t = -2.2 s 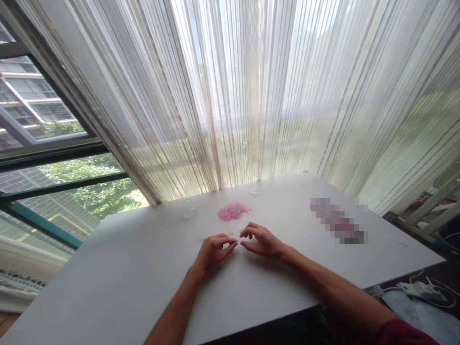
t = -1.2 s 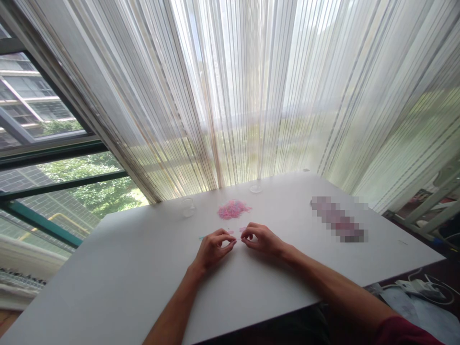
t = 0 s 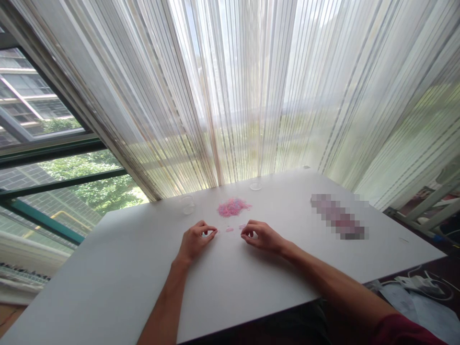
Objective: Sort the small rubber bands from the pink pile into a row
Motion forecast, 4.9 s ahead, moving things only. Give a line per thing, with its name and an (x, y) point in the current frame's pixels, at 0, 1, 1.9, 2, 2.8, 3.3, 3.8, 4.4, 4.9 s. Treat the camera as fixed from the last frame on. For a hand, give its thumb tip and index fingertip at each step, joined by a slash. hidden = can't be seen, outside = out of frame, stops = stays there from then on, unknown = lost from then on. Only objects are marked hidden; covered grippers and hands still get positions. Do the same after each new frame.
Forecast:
left hand: (216, 232)/(217, 231) (237, 230)/(238, 230) (238, 235)/(241, 234) (238, 235)/(241, 233) (229, 229)/(232, 226) (224, 210)/(226, 207) (227, 204)/(230, 202) stops
right hand: (244, 237)/(242, 239) (251, 223)/(249, 224) (251, 234)/(245, 237) (251, 233)/(246, 237) (257, 218)/(250, 217) (267, 205)/(261, 206) stops

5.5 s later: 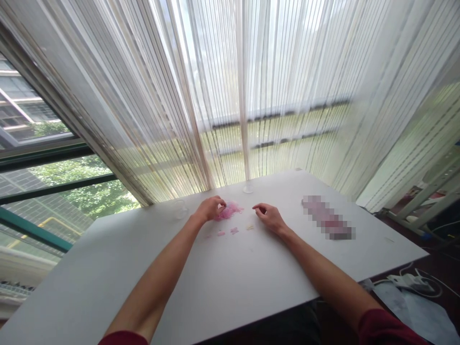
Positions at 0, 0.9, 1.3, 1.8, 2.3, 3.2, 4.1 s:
small teal rubber band: hidden (223, 206) (227, 231) (231, 242) stops
left hand: (223, 208)/(226, 209) (222, 208)/(223, 208) (226, 233)/(227, 233) (228, 244)/(230, 244) stops
right hand: (257, 210)/(252, 211) (256, 211)/(252, 211) (238, 231)/(234, 227) (234, 244)/(231, 245) stops

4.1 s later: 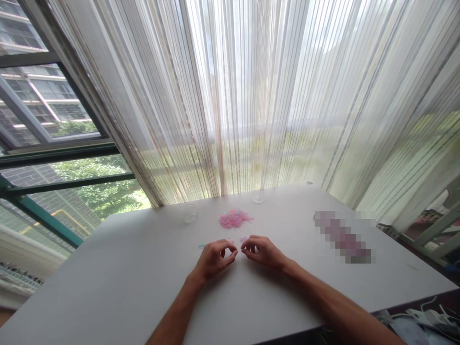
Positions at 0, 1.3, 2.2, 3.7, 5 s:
small teal rubber band: (237, 251) (228, 246) (201, 247) hidden hidden
left hand: (235, 253)/(237, 254) (226, 248)/(226, 250) (201, 248)/(199, 247) (216, 228)/(215, 232) (234, 212)/(236, 214)
right hand: (244, 252)/(242, 252) (245, 251)/(243, 252) (245, 250)/(244, 254) (263, 217)/(263, 222) (262, 219)/(261, 223)

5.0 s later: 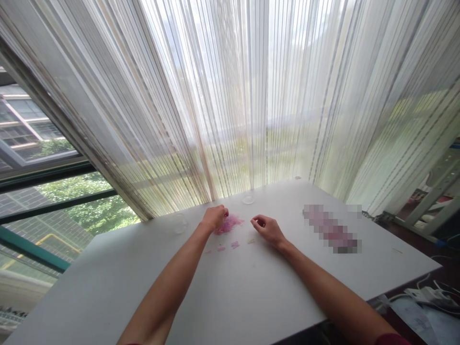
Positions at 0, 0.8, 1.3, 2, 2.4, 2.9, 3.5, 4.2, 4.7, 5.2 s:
small clump of pastel rubber bands: hidden hidden hidden hidden hidden hidden (221, 217) (220, 215) (221, 218) (228, 250)
left hand: (225, 216)/(227, 218) (222, 215)/(222, 216) (224, 216)/(223, 219) (223, 219)/(222, 221) (222, 222)/(226, 217) (221, 219)/(223, 221) (219, 219)/(219, 219) (219, 217)/(221, 216) (221, 220)/(220, 220) (228, 254)/(228, 254)
right hand: (252, 221)/(252, 225) (252, 221)/(251, 225) (252, 222)/(251, 225) (251, 223)/(250, 226) (251, 223)/(250, 226) (252, 223)/(250, 226) (252, 223)/(250, 226) (252, 223)/(250, 226) (251, 223)/(250, 226) (238, 248)/(236, 248)

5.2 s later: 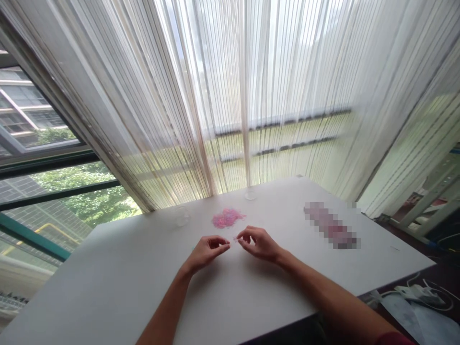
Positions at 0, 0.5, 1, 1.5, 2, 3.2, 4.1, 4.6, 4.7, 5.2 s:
small clump of pastel rubber bands: (231, 243) (233, 253) (232, 258) (233, 257) (236, 261) stops
small teal rubber band: hidden hidden hidden hidden hidden (200, 239) (194, 248) stops
left hand: (231, 247)/(230, 247) (232, 254)/(232, 254) (228, 258)/(230, 259) (230, 258)/(233, 260) (232, 259)/(231, 254) (200, 239)/(200, 240) (193, 248)/(191, 250) (194, 249)/(192, 251) (194, 248)/(192, 249) (198, 250)/(197, 248)
right hand: (241, 241)/(238, 242) (235, 256)/(234, 257) (240, 263)/(238, 263) (237, 255)/(236, 257) (239, 251)/(238, 254) (244, 238)/(243, 241) (247, 232)/(246, 235) stops

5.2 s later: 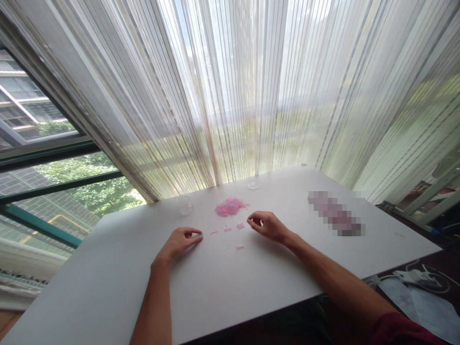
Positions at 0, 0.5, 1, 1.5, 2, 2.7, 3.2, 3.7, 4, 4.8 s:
small yellow rubber band: hidden hidden hidden hidden hidden (240, 240) (248, 222) (257, 216) (257, 219) (255, 224)
left hand: (203, 237)/(201, 235) (202, 237)/(201, 236) (227, 247)/(225, 243) (230, 247)/(228, 250) (236, 246)/(234, 248) (232, 245)/(235, 244) (231, 241)/(232, 240) (229, 237)/(230, 239) (237, 245)/(236, 244) (239, 250)/(239, 251)
right hand: (249, 222)/(249, 225) (249, 223)/(249, 226) (244, 245)/(241, 245) (243, 239)/(242, 242) (241, 243)/(239, 245) (242, 243)/(240, 245) (249, 223)/(248, 224) (258, 214)/(257, 216) (259, 219)/(259, 220) (261, 221)/(257, 221)

